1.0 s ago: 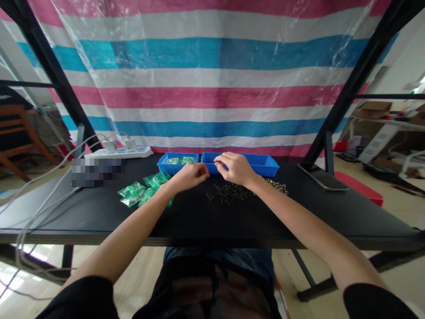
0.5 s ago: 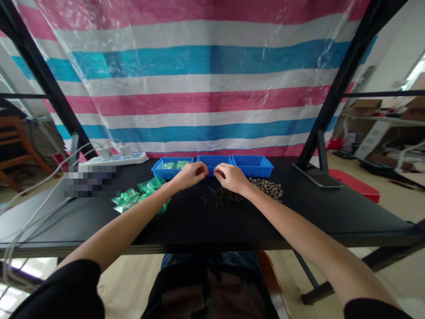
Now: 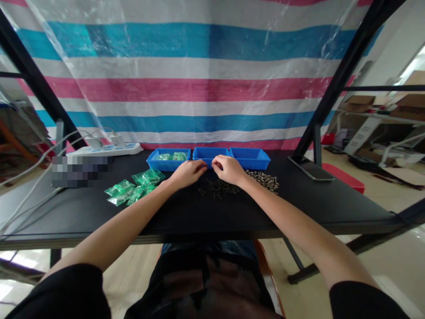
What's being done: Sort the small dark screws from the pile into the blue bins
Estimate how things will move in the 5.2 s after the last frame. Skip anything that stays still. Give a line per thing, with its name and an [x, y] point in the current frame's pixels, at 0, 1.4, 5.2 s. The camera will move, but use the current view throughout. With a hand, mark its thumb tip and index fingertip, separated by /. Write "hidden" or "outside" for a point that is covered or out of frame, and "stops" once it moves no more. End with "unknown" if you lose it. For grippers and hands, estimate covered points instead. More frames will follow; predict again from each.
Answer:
right hand: [214, 164]/[213, 167] [209, 160]/[210, 169] [201, 163]/[192, 165]

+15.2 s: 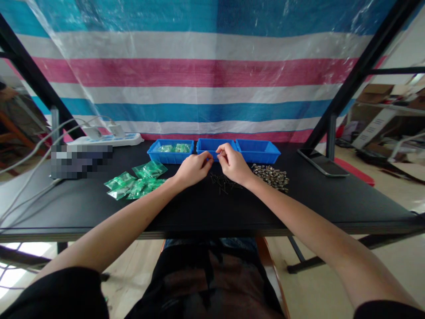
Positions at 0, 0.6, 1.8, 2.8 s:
left hand: [211, 160]/[212, 162] [212, 162]/[211, 165] [217, 159]/[216, 169] [222, 160]/[218, 170]
right hand: [220, 156]/[217, 153] [213, 160]/[213, 159] [211, 155]/[211, 165] [212, 156]/[213, 167]

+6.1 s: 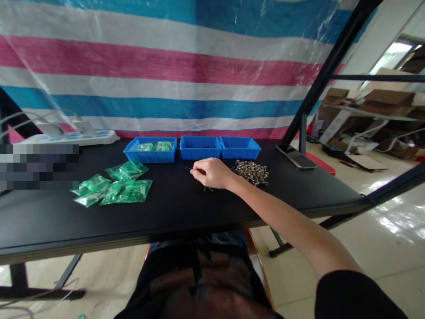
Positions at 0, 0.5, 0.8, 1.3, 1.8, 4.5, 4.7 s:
right hand: [192, 172]/[201, 178] [192, 170]/[197, 177] [194, 168]/[190, 173] [202, 154]/[203, 162] [199, 163]/[205, 171] [199, 160]/[197, 164] [201, 157]/[199, 161]

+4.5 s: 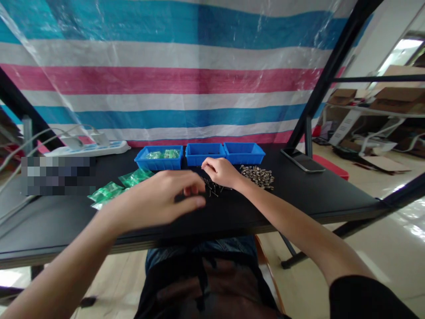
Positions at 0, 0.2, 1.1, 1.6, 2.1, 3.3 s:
left hand: [198, 180]/[198, 177] [201, 169]/[203, 166] [199, 165]/[195, 174] [199, 162]/[196, 174] [201, 163]/[199, 173] unknown

